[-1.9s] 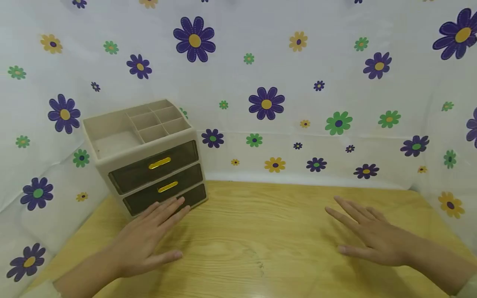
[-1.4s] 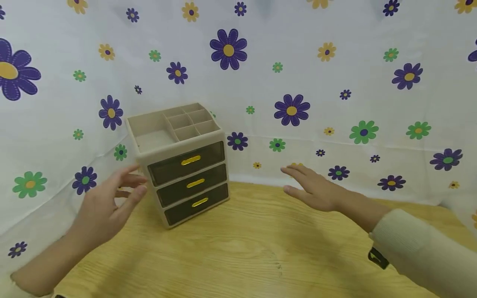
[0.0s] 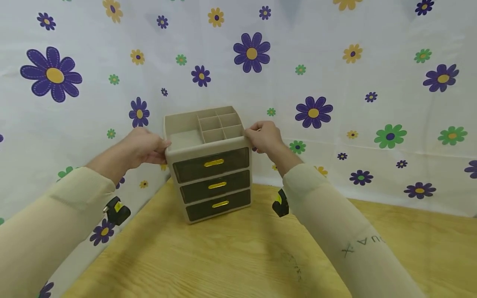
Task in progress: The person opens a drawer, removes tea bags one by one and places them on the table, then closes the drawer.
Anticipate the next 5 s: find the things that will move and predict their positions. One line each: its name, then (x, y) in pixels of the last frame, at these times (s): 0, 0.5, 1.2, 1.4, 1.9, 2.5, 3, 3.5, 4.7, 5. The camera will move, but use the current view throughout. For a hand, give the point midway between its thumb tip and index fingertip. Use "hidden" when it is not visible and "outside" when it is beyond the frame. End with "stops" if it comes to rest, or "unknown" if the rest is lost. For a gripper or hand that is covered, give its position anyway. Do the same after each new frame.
beige three-drawer organizer: (211, 162) (224, 164) (270, 167) (283, 168) (318, 164) (320, 162) stops
translucent drawer with gold handle: (213, 165) (213, 165) (213, 165) (213, 165) (213, 165) (213, 165) (213, 165) (323, 168) (321, 171) (321, 177)
left hand: (166, 145) (182, 145) (227, 144) (239, 143) (272, 137) (276, 135) stops
right hand: (238, 135) (255, 137) (303, 142) (315, 143) (351, 142) (357, 142) (334, 190) (318, 163) (316, 166) (318, 173)

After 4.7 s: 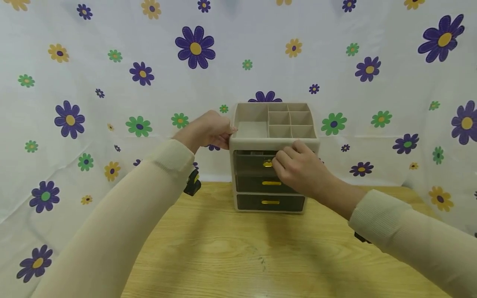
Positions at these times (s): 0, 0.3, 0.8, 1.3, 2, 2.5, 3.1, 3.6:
translucent drawer with gold handle: (270, 165) (270, 171) (272, 181) (276, 187) stops
black tea bag packet: hidden hidden (283, 165) (283, 165) (285, 171) (281, 172) (291, 155) (314, 122)
right hand: (268, 160) (269, 166) (273, 178) (274, 188) (271, 173) (270, 173) (276, 158) (303, 125)

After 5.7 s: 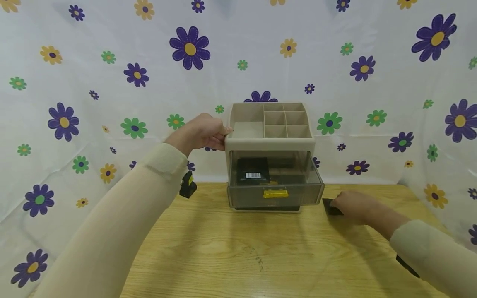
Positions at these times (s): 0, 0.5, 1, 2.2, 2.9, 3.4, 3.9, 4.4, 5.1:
black tea bag packet: (332, 207) (336, 210) (335, 205) (329, 187) stops
black tea bag packet: (253, 171) (253, 171) (253, 171) (253, 171) (253, 171) (252, 171) (254, 168) (254, 160) (340, 132)
left hand: (224, 133) (224, 133) (224, 133) (217, 143) (223, 133) stops
right hand: (323, 209) (329, 212) (326, 218) (318, 171) (269, 154) (245, 175) (249, 175) (256, 164) (334, 137)

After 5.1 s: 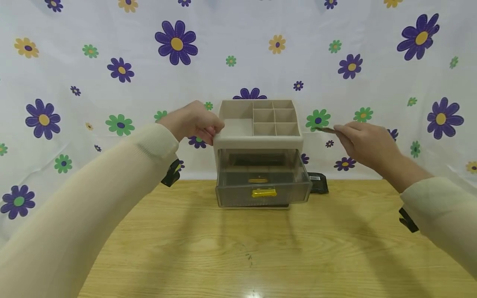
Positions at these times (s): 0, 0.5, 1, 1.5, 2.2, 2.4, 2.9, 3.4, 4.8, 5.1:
translucent drawer with gold handle: (263, 187) (263, 187) (263, 187) (263, 187) (262, 186) (260, 185) (260, 178) (259, 170) (258, 158) (258, 158)
translucent drawer with gold handle: hidden hidden hidden hidden hidden hidden hidden (256, 191) (256, 181) (256, 181)
black tea bag packet: (328, 130) (348, 182) (340, 191) stops
right hand: (322, 135) (342, 180) (333, 197) (330, 189) (268, 183) (260, 184) (260, 174) (259, 161) (254, 179) (253, 177)

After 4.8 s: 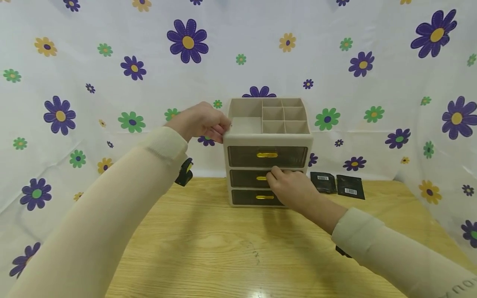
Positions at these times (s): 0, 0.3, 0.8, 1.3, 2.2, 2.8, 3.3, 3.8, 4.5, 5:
translucent drawer with gold handle: (265, 179) (264, 179) (265, 185) (266, 194) (268, 210) (273, 213) stops
black tea bag packet: hidden hidden hidden (280, 190) (280, 190) (273, 199) (278, 199) (279, 185) (322, 163) (333, 173)
right hand: (263, 177) (262, 175) (263, 182) (266, 191) (268, 215) (261, 194) (266, 199) (266, 183) (313, 165) (322, 173)

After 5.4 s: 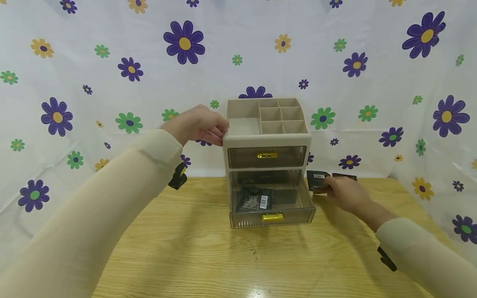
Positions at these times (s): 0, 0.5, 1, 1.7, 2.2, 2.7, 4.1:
black tea bag packet: (321, 190) (322, 201) (329, 201) stops
black tea bag packet: (254, 199) (254, 199) (254, 199) (254, 199) (248, 199) (249, 192) (318, 169)
right hand: (314, 188) (316, 205) (313, 181) (257, 189) (245, 200) (247, 196) (319, 169)

